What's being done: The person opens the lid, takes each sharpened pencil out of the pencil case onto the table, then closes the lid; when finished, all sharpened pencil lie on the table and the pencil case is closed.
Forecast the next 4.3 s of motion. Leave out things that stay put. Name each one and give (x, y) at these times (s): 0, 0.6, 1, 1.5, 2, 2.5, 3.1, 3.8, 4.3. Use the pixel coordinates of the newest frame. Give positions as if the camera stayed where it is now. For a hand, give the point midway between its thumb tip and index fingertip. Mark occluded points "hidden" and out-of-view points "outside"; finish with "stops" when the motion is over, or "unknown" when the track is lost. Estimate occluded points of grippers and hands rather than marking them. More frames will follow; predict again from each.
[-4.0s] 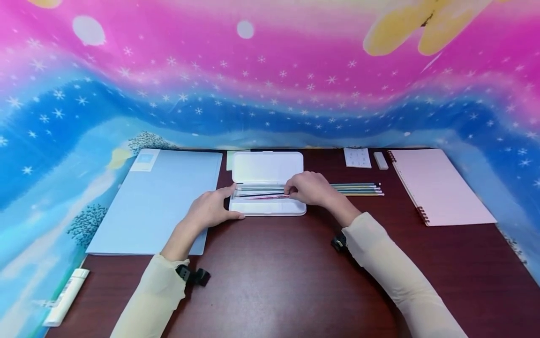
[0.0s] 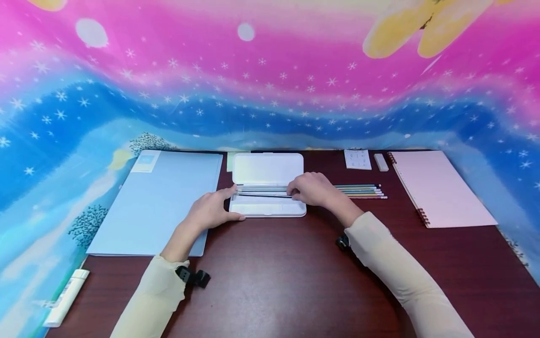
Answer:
dark blue pencil: (267, 196) (275, 186) (297, 181) (332, 182) (355, 194) (354, 200) stops
right hand: (286, 196) (299, 185) (322, 180) (354, 182) (377, 195) (376, 200) (372, 197) (292, 186) (278, 191)

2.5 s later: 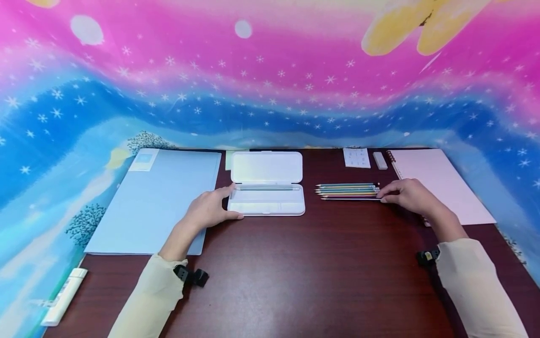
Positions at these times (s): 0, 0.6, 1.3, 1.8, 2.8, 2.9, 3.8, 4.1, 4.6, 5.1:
light teal pencil: (266, 189) (266, 189) (266, 189) (265, 188) (270, 184) (277, 181) (339, 184) (345, 195) (352, 201) (352, 202)
right hand: (374, 198) (370, 195) (291, 185) (277, 189) (287, 185) (294, 183) (357, 187) (362, 194) (366, 199) (368, 199)

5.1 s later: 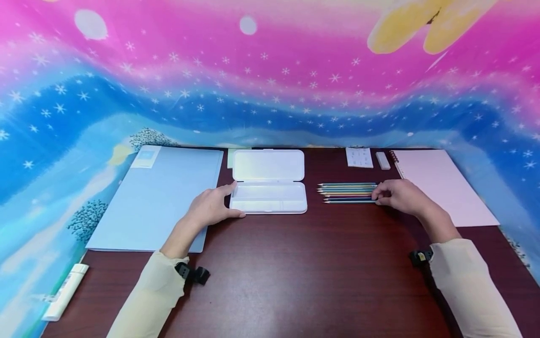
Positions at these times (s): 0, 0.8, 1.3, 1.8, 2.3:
right hand: (370, 200) (301, 153) (293, 155) (293, 190) (288, 205)

